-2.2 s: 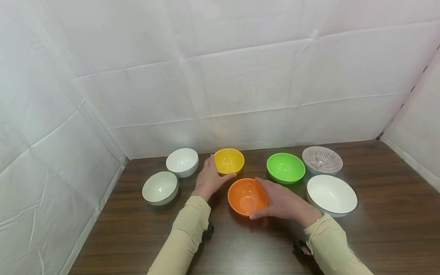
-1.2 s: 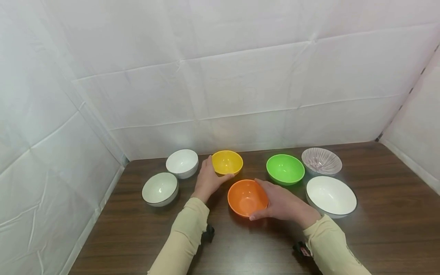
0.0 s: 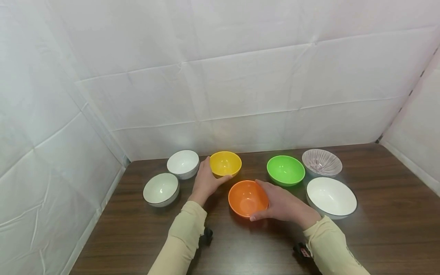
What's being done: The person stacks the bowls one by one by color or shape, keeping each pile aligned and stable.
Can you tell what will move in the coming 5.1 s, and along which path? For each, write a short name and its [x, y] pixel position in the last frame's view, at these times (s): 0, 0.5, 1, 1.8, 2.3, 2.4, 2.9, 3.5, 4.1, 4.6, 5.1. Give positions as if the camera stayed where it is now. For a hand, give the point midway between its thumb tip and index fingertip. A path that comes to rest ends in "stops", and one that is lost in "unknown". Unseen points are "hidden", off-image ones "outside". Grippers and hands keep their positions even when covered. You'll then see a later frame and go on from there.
yellow bowl: [225, 164] [223, 166] [221, 166] [218, 167] [220, 166] [221, 165] [222, 166] [227, 167] [236, 173] [242, 178] [244, 180]
right hand: [253, 196] [253, 196] [253, 196] [254, 196] [253, 196] [254, 196] [254, 195] [255, 194] [258, 183] [257, 179] [255, 182]

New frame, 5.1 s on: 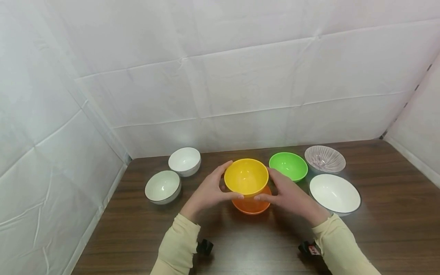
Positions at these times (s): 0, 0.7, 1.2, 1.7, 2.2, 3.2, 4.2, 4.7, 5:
yellow bowl: [246, 178] [247, 181] [248, 185] [249, 187] [249, 189] [251, 191] stops
left hand: [240, 175] [241, 178] [242, 182] [242, 185] [243, 186] [246, 189] stops
right hand: [257, 179] [258, 183] [259, 187] [260, 190] [260, 191] [262, 194] stops

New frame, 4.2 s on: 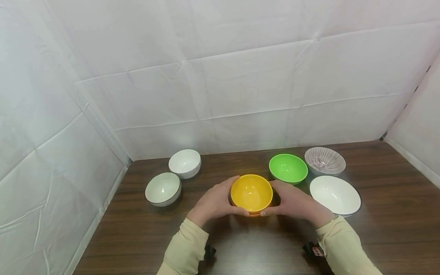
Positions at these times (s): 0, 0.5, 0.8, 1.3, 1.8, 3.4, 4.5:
right hand: [261, 197] [261, 198] [261, 198] [262, 198] [263, 197] [297, 171] [325, 168]

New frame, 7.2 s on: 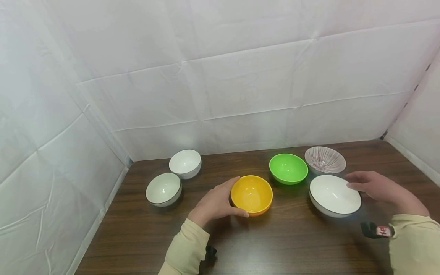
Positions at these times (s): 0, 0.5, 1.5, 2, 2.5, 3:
large white bowl with dark rim: [335, 196] [335, 196] [330, 194] [324, 192] [315, 189] [303, 186]
right hand: [345, 180] [346, 184] [342, 182] [336, 179] [326, 176] [316, 174]

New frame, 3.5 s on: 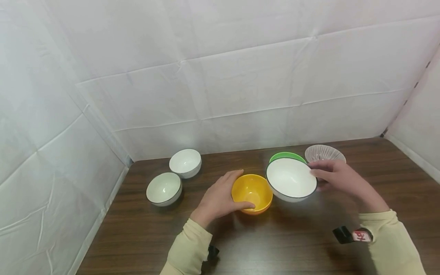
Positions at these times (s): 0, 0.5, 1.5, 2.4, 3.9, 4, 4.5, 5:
large white bowl with dark rim: hidden [282, 178] [267, 180] [256, 180] [253, 188] stops

